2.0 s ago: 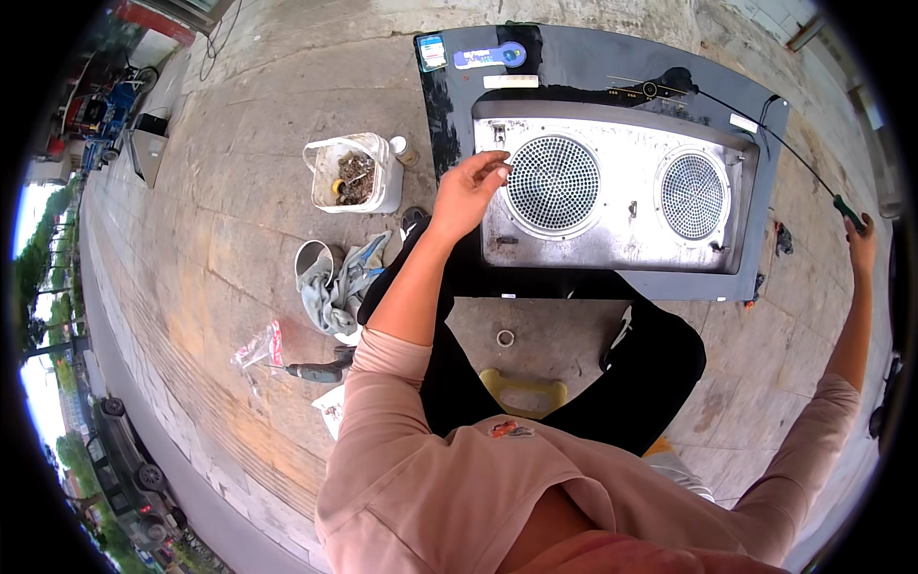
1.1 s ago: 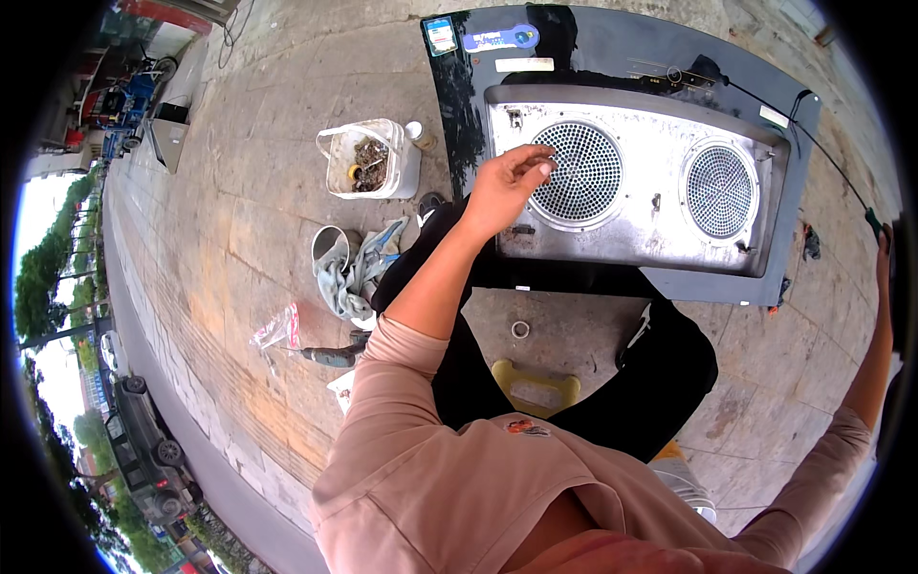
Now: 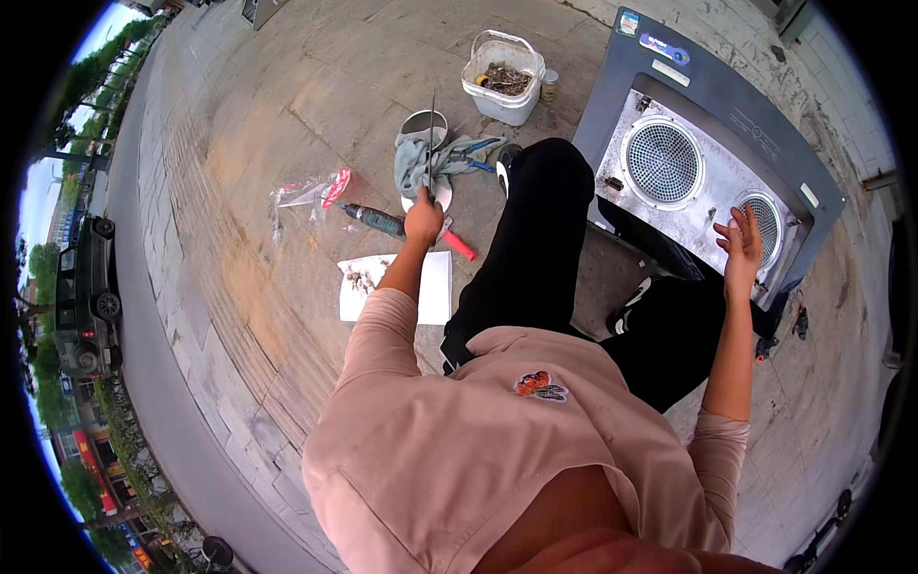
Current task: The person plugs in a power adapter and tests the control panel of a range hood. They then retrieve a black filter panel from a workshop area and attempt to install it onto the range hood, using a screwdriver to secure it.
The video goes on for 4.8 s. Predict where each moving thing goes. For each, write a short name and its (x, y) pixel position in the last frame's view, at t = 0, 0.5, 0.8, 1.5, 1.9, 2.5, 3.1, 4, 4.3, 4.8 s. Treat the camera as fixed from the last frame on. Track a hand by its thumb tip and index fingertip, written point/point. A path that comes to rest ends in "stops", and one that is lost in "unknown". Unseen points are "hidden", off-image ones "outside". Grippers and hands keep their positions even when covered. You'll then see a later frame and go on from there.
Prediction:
long green-handled screwdriver: (430, 161) (481, 204) stops
left hand: (442, 201)/(431, 188) (565, 178)/(581, 157) (562, 146)/(577, 140) (386, 119)/(381, 110) (251, 283)/(253, 289) (247, 75)/(250, 89) (225, 27)/(227, 34) outside outside outside
right hand: (735, 222)/(747, 205) (657, 171)/(659, 156) (633, 169)/(633, 158) (771, 128)/(769, 127) (716, 56)/(718, 66) outside outside unknown

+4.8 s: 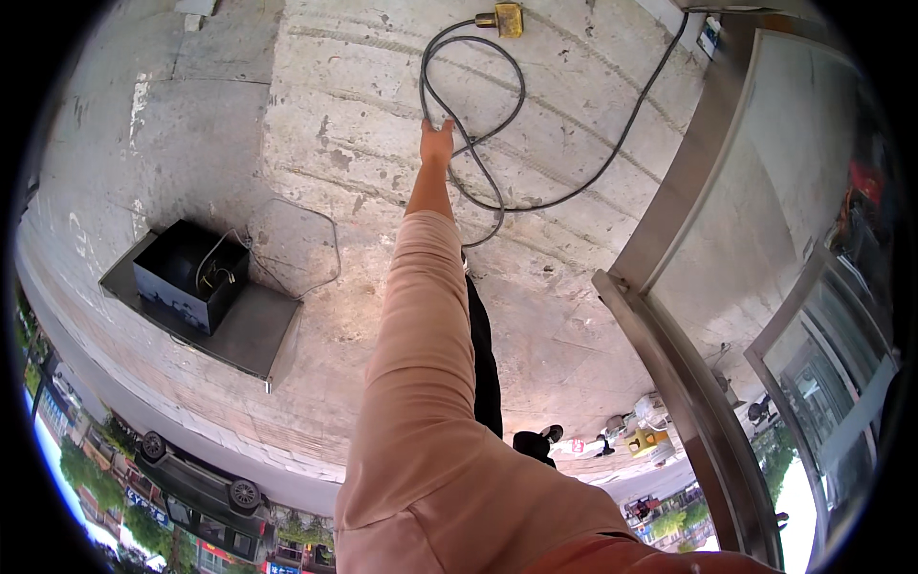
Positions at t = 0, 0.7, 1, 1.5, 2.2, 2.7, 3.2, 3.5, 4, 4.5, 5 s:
yellow extension socket with cable: (508, 20) (513, 196) (537, 397) (616, 505) (674, 518) (691, 491) (692, 446) (681, 414) (674, 410) (679, 406) (687, 404)
black power plug with cord: hidden hidden hidden hidden (674, 395) (674, 395) (674, 395) (674, 395) (675, 395) (692, 423) (695, 424)
left hand: (452, 120)/(425, 121) (514, 266)/(519, 265) (518, 407)/(511, 396) (607, 526)/(607, 519) (680, 514)/(679, 517) (711, 487)/(709, 490) (716, 432)/(715, 430) (699, 407)/(696, 405) (673, 396)/(672, 396) (694, 423)/(694, 421) (698, 423)/(696, 423)
right hand: (794, 475)/(793, 457) (751, 510)/(754, 494) (673, 528)/(676, 517) (587, 544)/(586, 538) (667, 517)/(674, 512) (683, 488)/(689, 483) (696, 453)/(699, 448) (687, 429)/(690, 426) (678, 424)/(681, 422) (679, 420)/(684, 418) (687, 419)/(688, 420)

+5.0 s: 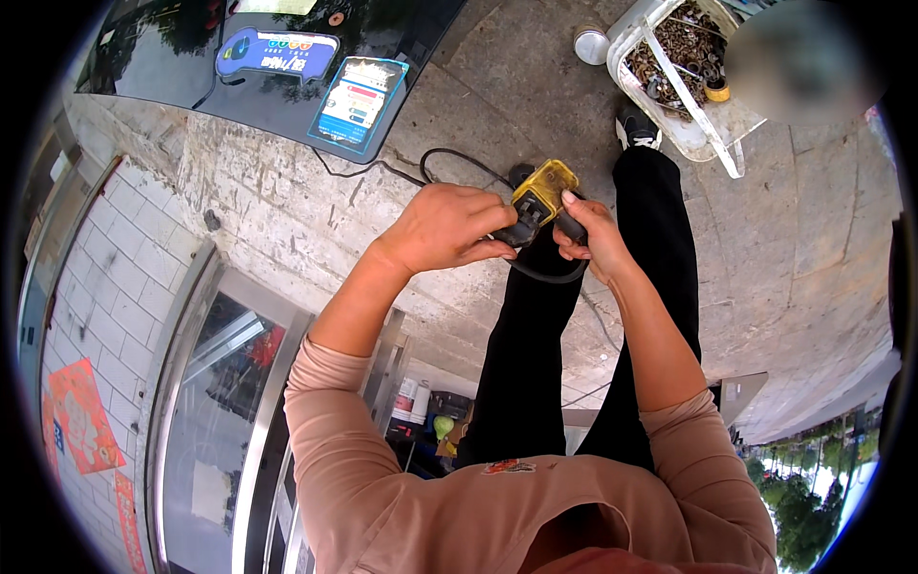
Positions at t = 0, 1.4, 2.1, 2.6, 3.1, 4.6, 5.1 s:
yellow extension socket with cable: (546, 191) (508, 248) (377, 387) (296, 333) (238, 288) (129, 283) (113, 305)
black power plug with cord: (519, 227) (468, 302) (346, 447) (258, 390) (176, 360) (117, 336) (75, 350)
left hand: (509, 257)/(505, 221) (475, 322)/(465, 275) (372, 449)/(345, 432) (286, 406)/(244, 366) (210, 395)/(175, 344) (137, 352)/(121, 332) (71, 371)/(90, 346)
right hand: (567, 189)/(569, 227) (518, 261)/(534, 281) (386, 410)/(407, 409) (299, 365)/(325, 343) (233, 326)/(274, 305) (117, 265)/(140, 299) (127, 340)/(104, 279)

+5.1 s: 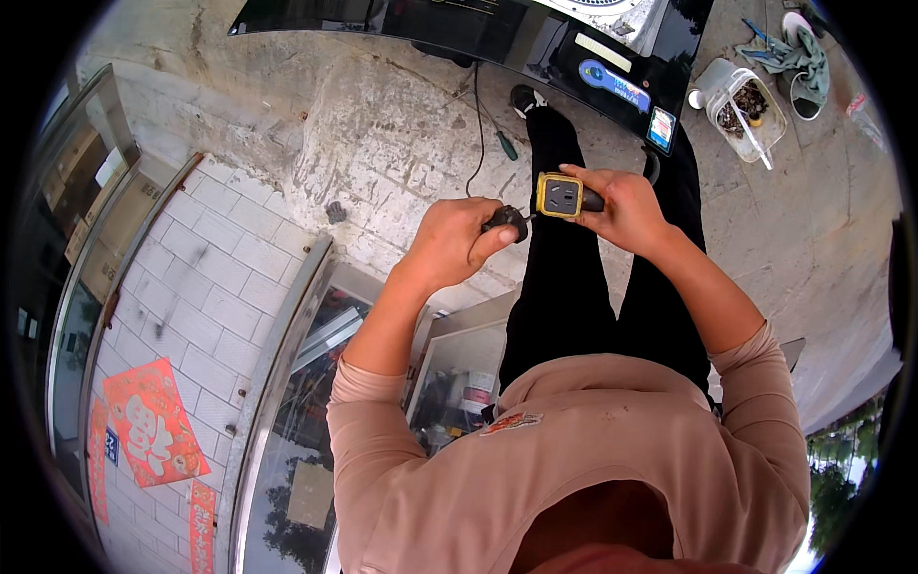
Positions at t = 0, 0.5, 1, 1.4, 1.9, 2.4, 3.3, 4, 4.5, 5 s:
yellow extension socket with cable: (561, 195) (546, 206) (550, 227) (546, 236) (544, 235) (542, 209) (574, 204) (565, 213) (568, 210) (574, 219)
black power plug with cord: (508, 224) (524, 217) (528, 239) (523, 241) (511, 236) (516, 207) (497, 203) (517, 189) (526, 197) (533, 211)
left hand: (520, 237)/(492, 232) (534, 219)/(506, 223) (534, 236)/(505, 245) (520, 226)/(502, 252) (508, 211)/(501, 257) (545, 240)/(524, 191) (494, 209)/(493, 186) (516, 187)/(519, 166) (527, 198)/(525, 178) (534, 217)/(533, 181)
right hand: (575, 221)/(567, 174) (573, 223)/(562, 184) (573, 239)/(565, 213) (574, 249)/(570, 228) (570, 257)/(567, 229) (571, 225)/(572, 184) (578, 167)/(588, 165) (558, 166)/(575, 170) (559, 167)/(582, 169) (560, 181)/(591, 177)

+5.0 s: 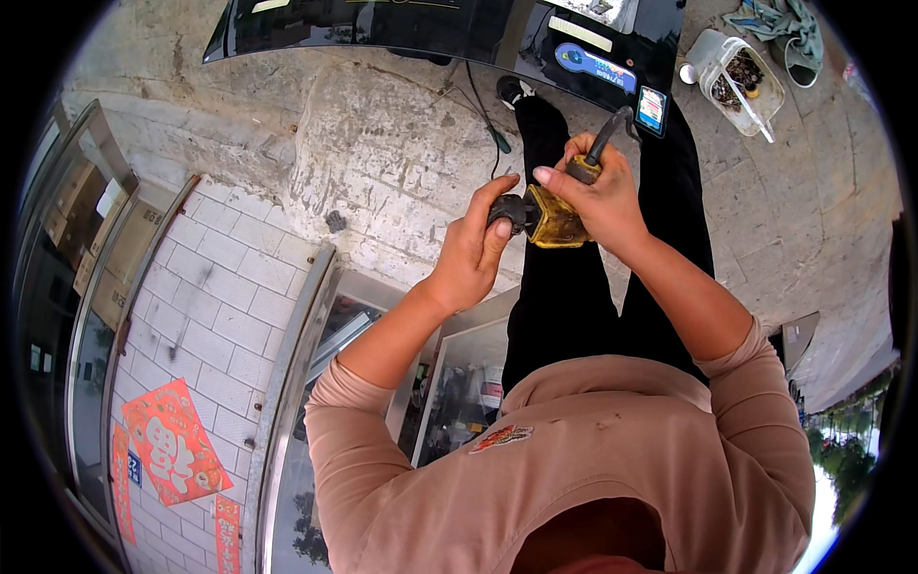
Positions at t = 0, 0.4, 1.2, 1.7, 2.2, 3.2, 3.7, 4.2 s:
yellow extension socket with cable: (555, 217) (557, 224) (557, 155) (569, 153) (559, 153) (559, 149) (565, 148) (569, 152)
black power plug with cord: (509, 212) (523, 222) (534, 156) (547, 159) (538, 156) (535, 155) (542, 154) (547, 158)
left hand: (510, 219)/(507, 179) (523, 230)/(514, 182) (406, 21)/outside (409, 2)/outside (452, 15)/outside (445, 12)/outside (432, 111)/(437, 109) (420, 82)/(426, 74)
right hand: (535, 177)/(571, 167) (536, 182)/(572, 174) (548, 131)/(556, 136) (558, 134)/(565, 120) (556, 128)/(560, 112) (556, 121)/(563, 101) (560, 124)/(565, 112) (555, 135)/(563, 129)

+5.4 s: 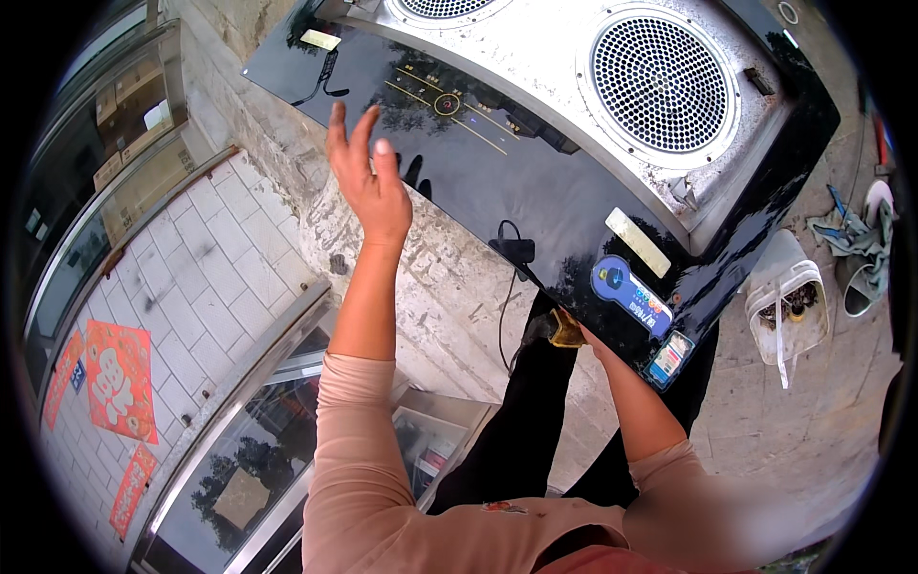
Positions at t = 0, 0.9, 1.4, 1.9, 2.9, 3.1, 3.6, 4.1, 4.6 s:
left hand: (388, 139)/(381, 112) (408, 143)/(419, 141) (425, 149)/(437, 146) (430, 150)/(442, 146) (399, 101)/(393, 79) (394, 101)/(389, 81) (393, 102)/(390, 85) (415, 99)/(395, 76) (410, 95)/(394, 69)

